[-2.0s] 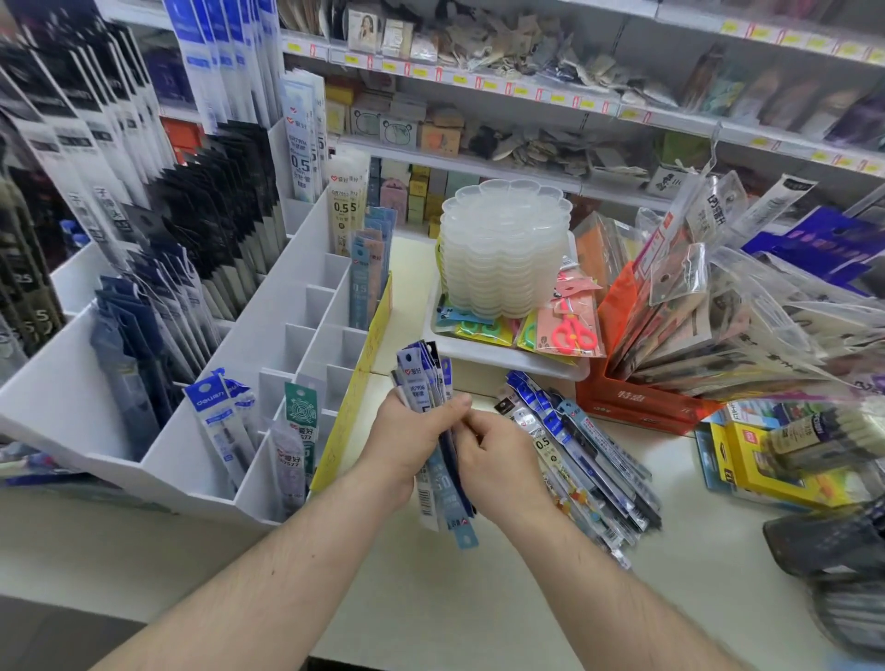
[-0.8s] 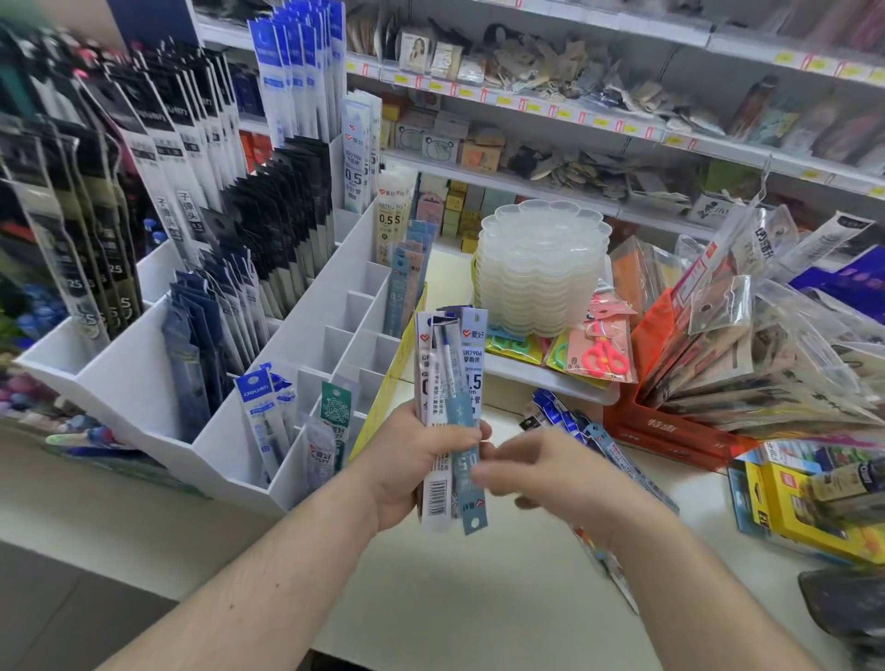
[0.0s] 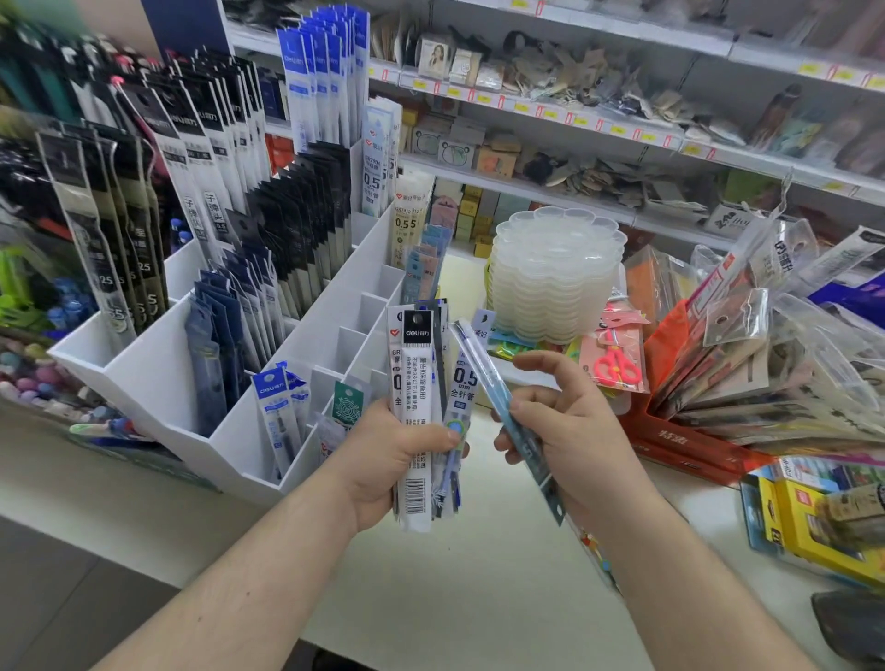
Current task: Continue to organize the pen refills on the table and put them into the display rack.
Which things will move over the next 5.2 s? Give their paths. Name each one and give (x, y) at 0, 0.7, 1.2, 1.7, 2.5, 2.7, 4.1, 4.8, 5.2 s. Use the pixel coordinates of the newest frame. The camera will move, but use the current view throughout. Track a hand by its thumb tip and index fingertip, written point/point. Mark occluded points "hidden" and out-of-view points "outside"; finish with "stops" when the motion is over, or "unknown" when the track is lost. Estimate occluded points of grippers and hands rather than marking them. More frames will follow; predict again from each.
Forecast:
bundle of packaged pen refills: (426, 412) (407, 390) (425, 401) (364, 353) (327, 334) (345, 343) (323, 338) (374, 360) (410, 397)
teal pen refill packet: (509, 422) (597, 399) (538, 371) (490, 328) (417, 269) stops
pale blue 0.5 refill packet: (462, 398) (443, 375) (474, 385) (405, 329) (365, 304) (384, 313) (392, 154) (364, 164) hidden
black-topped white refill packet: (418, 418) (405, 397) (422, 407) (362, 361) (333, 344) (346, 351) (327, 344) (370, 366) (446, 398)
left hand: (462, 447)/(463, 417) (442, 414)/(436, 385) (466, 441)/(466, 399) (404, 381)/(398, 351) (373, 361)/(363, 325) (392, 372)/(387, 339) (376, 367)/(369, 336) (429, 386)/(413, 354) (439, 423)/(460, 374)
right hand: (511, 404)/(506, 368) (542, 374)/(548, 382) (530, 371)/(537, 355) (497, 322)/(498, 319) (419, 309)/(419, 309) (428, 302)/(441, 302) (387, 164)/(395, 194) (408, 227)/(415, 258) (420, 382)/(436, 373)

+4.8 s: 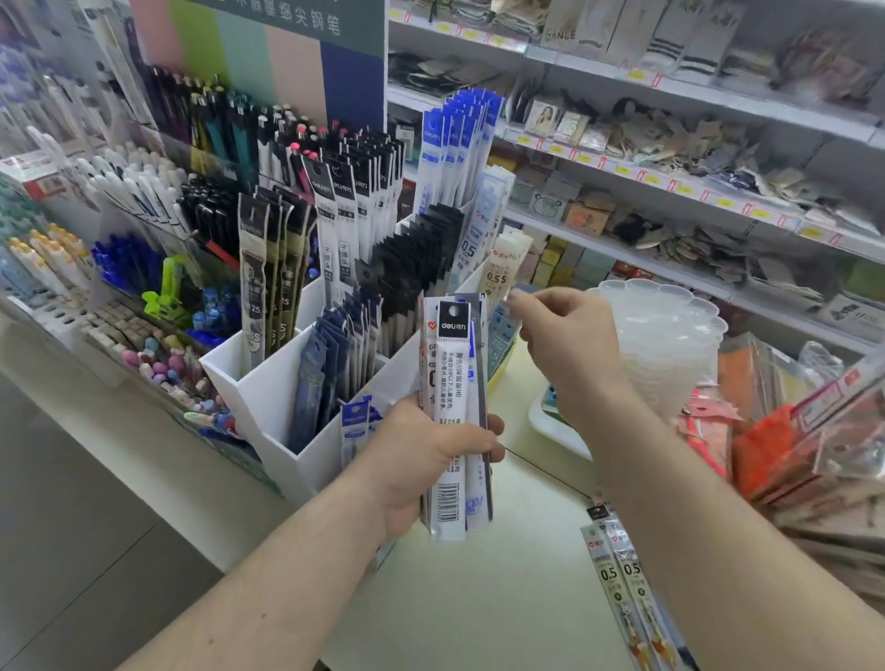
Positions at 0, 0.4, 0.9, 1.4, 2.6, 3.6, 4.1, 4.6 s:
bundle of packaged pen refills: (454, 412) (482, 456) (483, 462) (490, 468) (481, 463) (487, 468) (493, 482) (481, 464)
black-topped white refill packet: (449, 418) (517, 465) (580, 463) (570, 472) (631, 423) (601, 454) (580, 446) (565, 496)
black-ended white refill packet: hidden hidden (472, 461) (478, 470) (573, 430) (549, 474) (539, 487) (519, 466)
blue-ended refill packet: hidden hidden hidden hidden hidden (508, 472) (518, 477) (502, 455)
white 0.5 refill packet: hidden (486, 439) (500, 452) (535, 451) (505, 453) (486, 453) (501, 468) (491, 458)
dark gray refill packet: hidden hidden hidden (511, 411) (476, 408) hidden hidden hidden
pink refill packet: hidden hidden hidden hidden (450, 420) (462, 425) (467, 428) (454, 422)
left hand: (503, 451)/(491, 413) (507, 490)/(534, 444) (520, 493)/(519, 461) (517, 498)/(532, 454) (497, 490)/(515, 464) (509, 499)/(526, 460) (534, 519)/(535, 478) (518, 496)/(508, 452)
right hand: (507, 292)/(510, 323) (495, 443)/(512, 439) (569, 433)/(564, 438) (517, 453)/(521, 452) (575, 403)/(570, 401) (547, 432)/(533, 433) (527, 443)/(499, 427) (575, 451)/(531, 447)

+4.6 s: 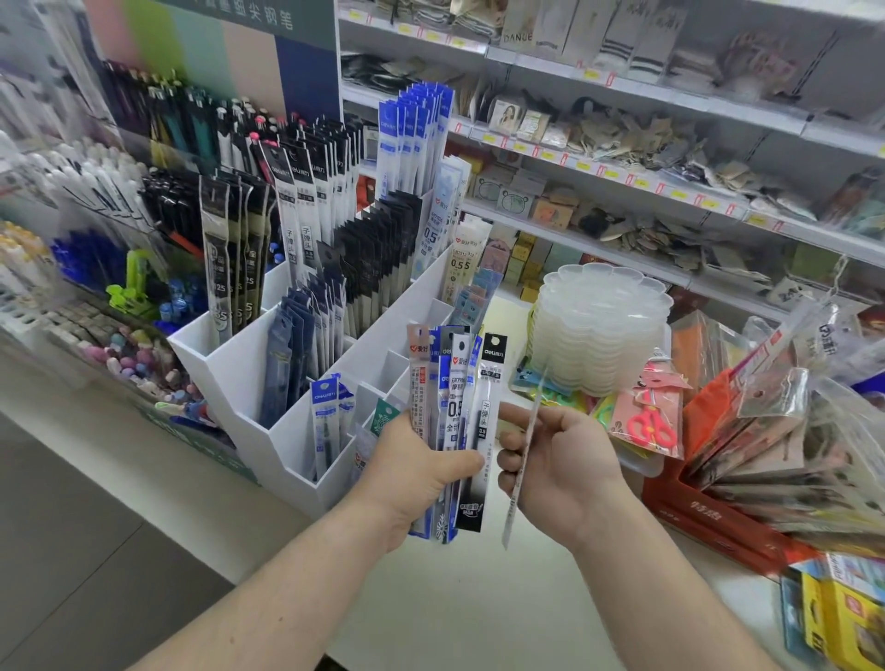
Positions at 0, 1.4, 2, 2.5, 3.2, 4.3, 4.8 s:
bundle of packaged pen refills: (445, 432) (264, 360) (260, 361) (330, 373) (441, 420) (346, 326) (353, 342)
black-topped white refill packet: (524, 457) (400, 175) (338, 200) (292, 220) (292, 220) hidden hidden
blue-ended refill packet: (465, 422) (291, 351) (282, 348) (350, 362) (511, 414) (440, 98) (384, 138)
white 0.5 refill packet: (455, 426) (277, 353) (273, 356) (340, 367) (450, 406) (370, 313) (378, 331)
pink refill packet: (419, 394) (206, 338) (202, 337) (279, 341) hidden (304, 290) (314, 304)
left hand: (480, 459)/(471, 419) (322, 370)/(302, 350) (326, 366)/(290, 347) (390, 380)/(360, 356) (477, 441)/(479, 401) (390, 334)/(380, 311) (397, 349)/(380, 325)
right hand: (532, 415)/(492, 414) (380, 181)/(387, 185) (270, 251)/(302, 258) (306, 195)/(330, 220) (489, 370)/(483, 388) (442, 97)/(437, 117) (395, 184)/(402, 184)

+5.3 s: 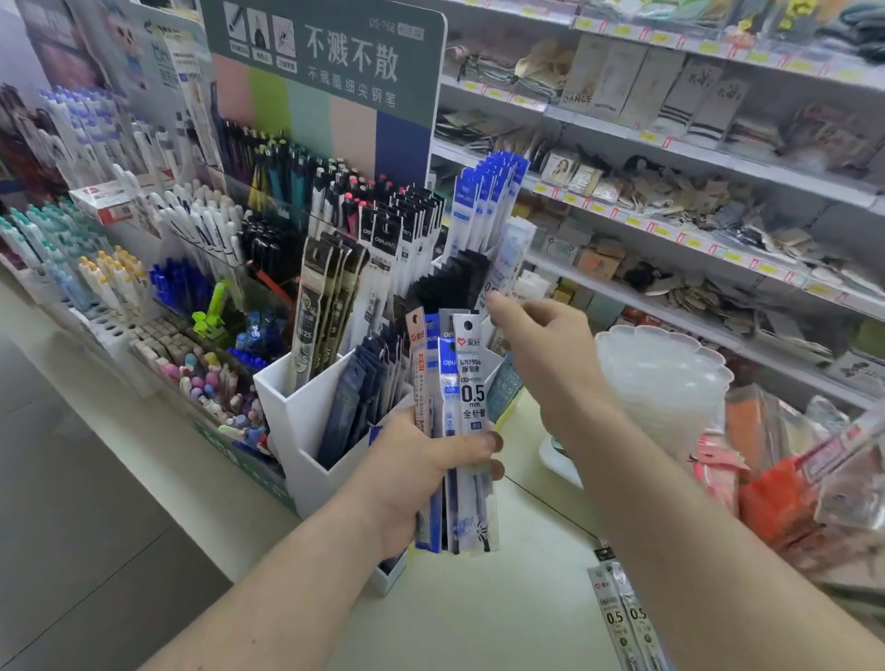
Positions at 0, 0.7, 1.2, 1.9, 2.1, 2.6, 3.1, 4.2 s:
bundle of packaged pen refills: (454, 429) (473, 475) (439, 462) (319, 458) (326, 459) (361, 461) (401, 434) (424, 424)
black-ended white refill packet: hidden (482, 466) (454, 451) (332, 453) (338, 453) (375, 445) (416, 427) (437, 417)
white 0.5 refill packet: (473, 419) (574, 477) (612, 471) (424, 440) (425, 440) (487, 467) (523, 457) (504, 267)
clear refill packet with blue top: hidden (511, 497) (549, 468) (387, 445) (383, 451) hidden hidden hidden
dark gray refill packet: hidden hidden (473, 460) (356, 446) (362, 447) (397, 453) (435, 426) (454, 420)
pink refill packet: (420, 387) (444, 442) (412, 427) (278, 426) (284, 426) (327, 425) (370, 400) (393, 396)
blue-ended refill packet: hidden (459, 471) (429, 461) (306, 463) (313, 464) (351, 462) (393, 436) (415, 427)
left hand: (496, 448)/(487, 423) (502, 499)/(501, 466) (480, 494)/(466, 454) (358, 489)/(354, 445) (363, 490)/(356, 438) (398, 492)/(391, 444) (431, 462)/(429, 426) (458, 448)/(447, 410)
right hand: (484, 293)/(487, 327) (521, 431)/(522, 435) (560, 430)/(571, 440) (390, 440)/(408, 459) (394, 445)/(404, 450) (495, 406)/(435, 427) (524, 411)/(505, 439) (480, 289)/(486, 305)

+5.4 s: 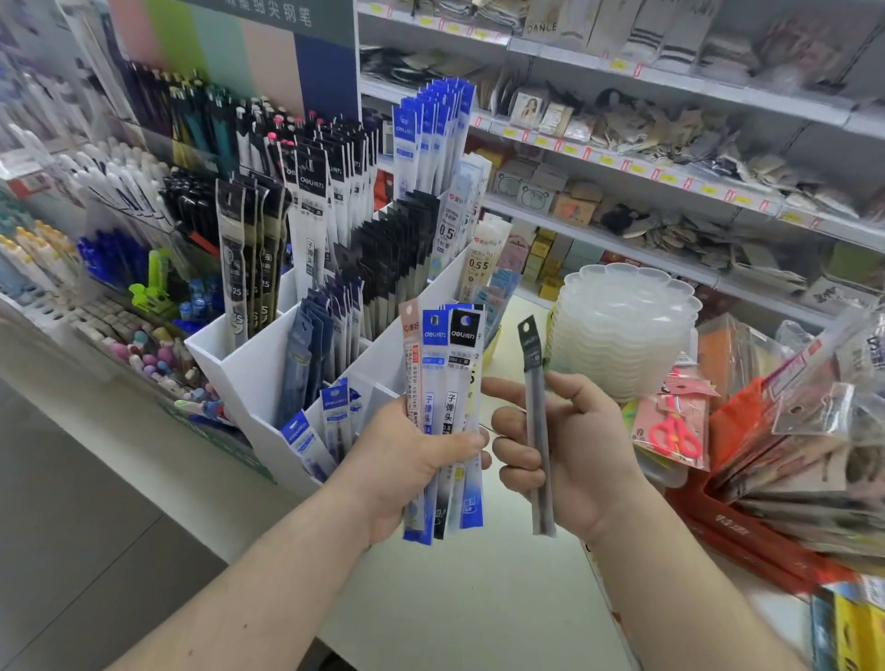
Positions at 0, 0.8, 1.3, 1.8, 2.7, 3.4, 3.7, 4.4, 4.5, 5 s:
bundle of packaged pen refills: (444, 419) (438, 416) (300, 406) (240, 406) (289, 420) (352, 427) (434, 442) (471, 460) (469, 459) (469, 433)
black-ended white refill packet: (454, 419) (452, 415) (316, 397) (256, 396) (303, 414) (367, 422) (442, 442) hidden hidden hidden
dark gray refill packet: (536, 426) (531, 419) (467, 377) (460, 342) (470, 359) (426, 395) stops
pink refill packet: (413, 394) (412, 391) (259, 372) (188, 373) (250, 390) (321, 392) (404, 408) (498, 434) (508, 434) (565, 411)
blue-ended refill packet: (430, 419) (431, 416) (291, 410) (230, 413) (279, 428) (344, 431) (421, 448) (466, 469) (472, 462) (499, 439)
left hand: (482, 439)/(471, 406) (473, 434)/(459, 409) (346, 422)/(334, 396) (280, 419)/(274, 386) (319, 439)/(313, 408) (386, 449)/(379, 411) (469, 465)/(465, 423) (504, 481)/(526, 433) (494, 475)/(515, 428) (505, 465)/(497, 415)
right hand: (529, 379)/(476, 388) (529, 374)/(497, 397) (477, 361)/(470, 384) (467, 346)/(464, 350) (476, 359)/(463, 351) (466, 403)/(467, 391) (465, 394)/(484, 398) (470, 438)/(497, 437) (491, 429)/(507, 430) (496, 412)/(530, 405)

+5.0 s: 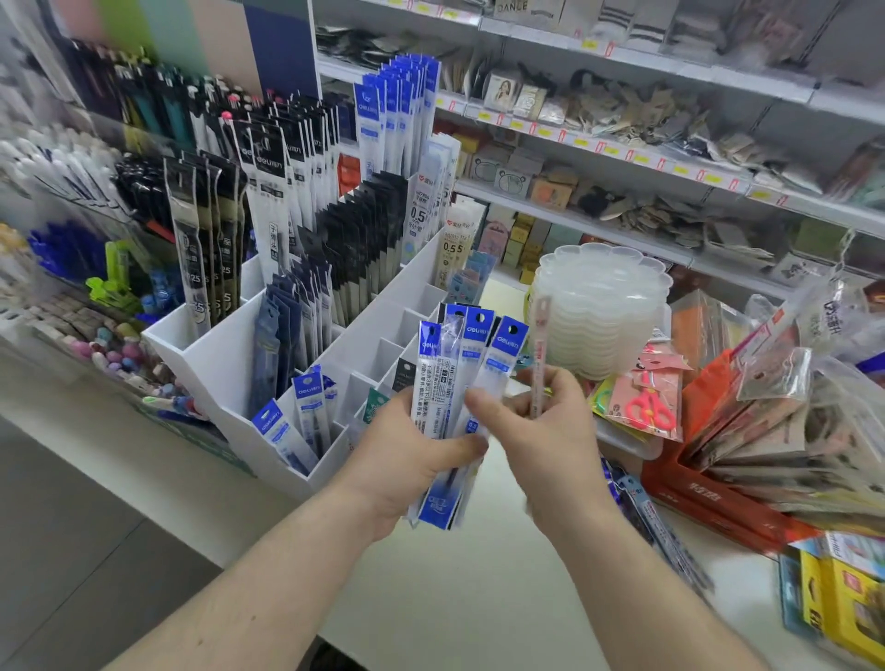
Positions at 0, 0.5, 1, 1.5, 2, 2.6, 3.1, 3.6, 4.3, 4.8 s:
bundle of packaged pen refills: (445, 415) (430, 416) (430, 417) (340, 376) (241, 361) (174, 378) (196, 372) (283, 278) (306, 296) (391, 354)
black-ended white refill packet: hidden (455, 420) (462, 409) (373, 374) (285, 356) (223, 369) (243, 363) (323, 284) (347, 295) (424, 349)
pink refill packet: (538, 387) (542, 394) (524, 399) (556, 349) (518, 297) (468, 262) (448, 254) (502, 41) (385, 111) (467, 279)
blue-ended refill packet: (474, 419) (501, 419) (479, 432) (496, 364) (453, 314) (399, 294) (386, 292) (447, 51) (363, 106) (353, 113)
left hand: (481, 445)/(473, 396) (463, 446)/(459, 408) (474, 446)/(467, 401) (386, 405)/(366, 365) (304, 385)/(279, 346) (239, 407)/(226, 367) (267, 399)/(252, 356) (345, 310)/(319, 272) (358, 332)/(340, 293) (444, 379)/(428, 339)
right hand: (471, 392)/(504, 383) (493, 381)/(485, 389) (470, 399)/(464, 384) (512, 342)/(516, 363) (474, 299)/(472, 319) (422, 273)/(411, 301) (409, 275)/(404, 301) (464, 61)/(455, 97) (367, 140)/(380, 156) (385, 313)/(405, 324)

